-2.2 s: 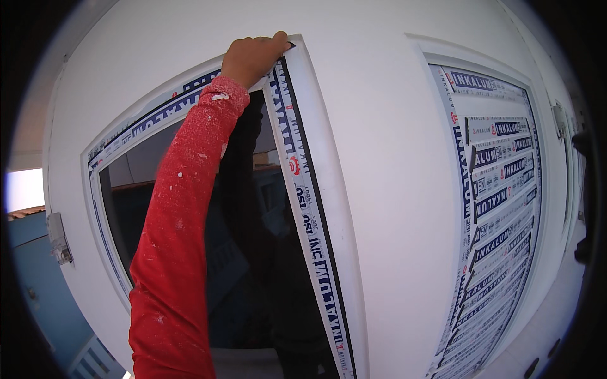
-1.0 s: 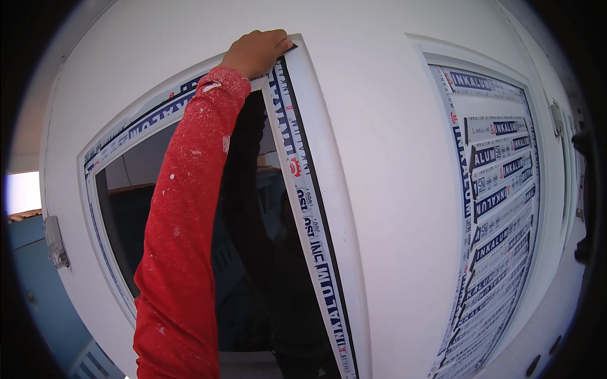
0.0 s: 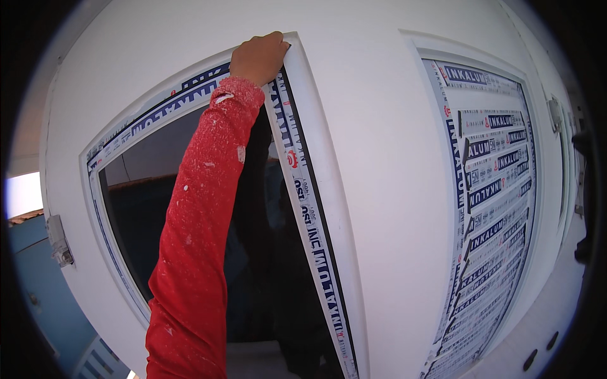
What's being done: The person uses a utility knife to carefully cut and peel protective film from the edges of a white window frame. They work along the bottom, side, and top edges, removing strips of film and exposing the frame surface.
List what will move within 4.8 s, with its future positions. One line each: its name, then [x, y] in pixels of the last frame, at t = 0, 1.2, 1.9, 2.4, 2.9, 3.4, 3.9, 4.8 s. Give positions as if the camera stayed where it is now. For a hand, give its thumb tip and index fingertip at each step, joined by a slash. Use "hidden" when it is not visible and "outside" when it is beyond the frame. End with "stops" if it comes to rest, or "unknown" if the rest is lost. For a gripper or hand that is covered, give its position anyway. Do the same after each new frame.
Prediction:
small black utility knife blade: [286, 46] [291, 66] [295, 68] [290, 70] [298, 74] [288, 70] [291, 72] hidden
left hand: [285, 43]/[274, 45] [289, 46]/[284, 54] [290, 46]/[286, 58] [288, 50]/[281, 60] [291, 53]/[286, 59] [290, 52]/[283, 53] [283, 45]/[276, 46] [282, 54]/[280, 49]

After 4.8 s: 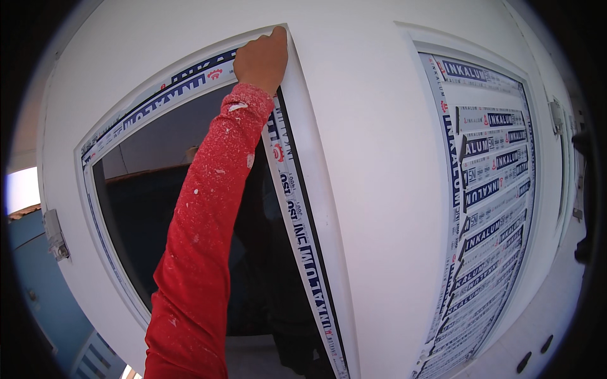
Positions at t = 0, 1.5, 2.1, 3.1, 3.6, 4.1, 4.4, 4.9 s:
small black utility knife blade: hidden hidden [242, 283] [287, 79] [287, 84] [295, 80] [292, 81] [300, 91]
left hand: [273, 46]/[272, 41] [311, 344]/[313, 347] [233, 282]/[236, 284] [278, 64]/[278, 71] [284, 65]/[282, 75] [285, 60]/[284, 72] [283, 65]/[283, 74] [291, 72]/[290, 84]
right hand: outside [315, 58]/[314, 43] [317, 47]/[321, 44] [365, 358]/[366, 357] outside unknown

